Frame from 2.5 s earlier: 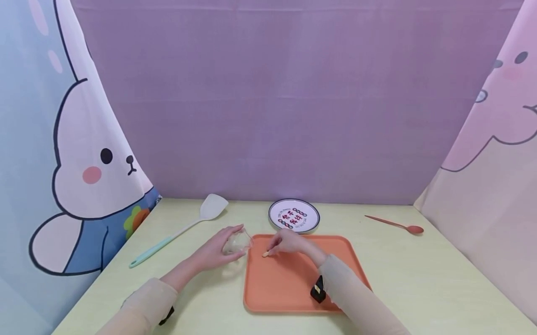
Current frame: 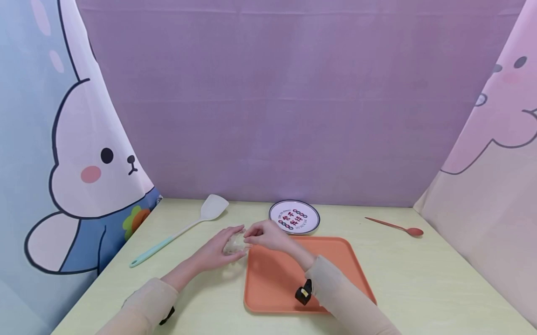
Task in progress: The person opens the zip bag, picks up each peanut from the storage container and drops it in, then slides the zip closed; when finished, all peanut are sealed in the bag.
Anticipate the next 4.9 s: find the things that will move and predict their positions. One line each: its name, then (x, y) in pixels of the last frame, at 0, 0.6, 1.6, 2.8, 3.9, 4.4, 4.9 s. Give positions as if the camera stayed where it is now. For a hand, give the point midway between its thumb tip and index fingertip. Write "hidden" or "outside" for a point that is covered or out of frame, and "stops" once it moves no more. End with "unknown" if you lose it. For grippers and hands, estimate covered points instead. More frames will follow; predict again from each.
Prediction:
clear zip bag with peanuts: (236, 245) (237, 245) (232, 249) (286, 230) (285, 239) (282, 239) (281, 236)
left hand: (242, 240) (242, 239) (233, 226) (269, 216) (274, 219) (271, 219) (266, 217)
right hand: (243, 241) (249, 243) (243, 240) (296, 213) (279, 219) (282, 220) (295, 220)

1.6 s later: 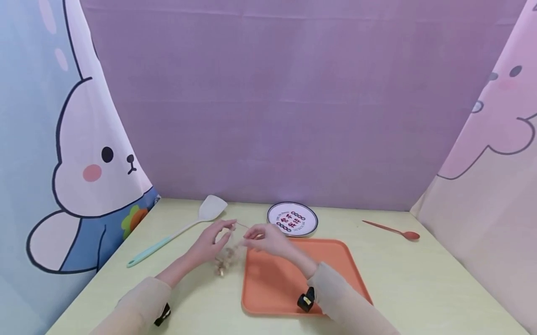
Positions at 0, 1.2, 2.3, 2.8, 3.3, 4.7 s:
clear zip bag with peanuts: (230, 249) (284, 232) (283, 241) (281, 240) (279, 237) (218, 260)
left hand: (231, 227) (268, 218) (273, 220) (270, 221) (264, 218) (202, 234)
right hand: (242, 241) (294, 215) (278, 221) (281, 221) (294, 222) (238, 236)

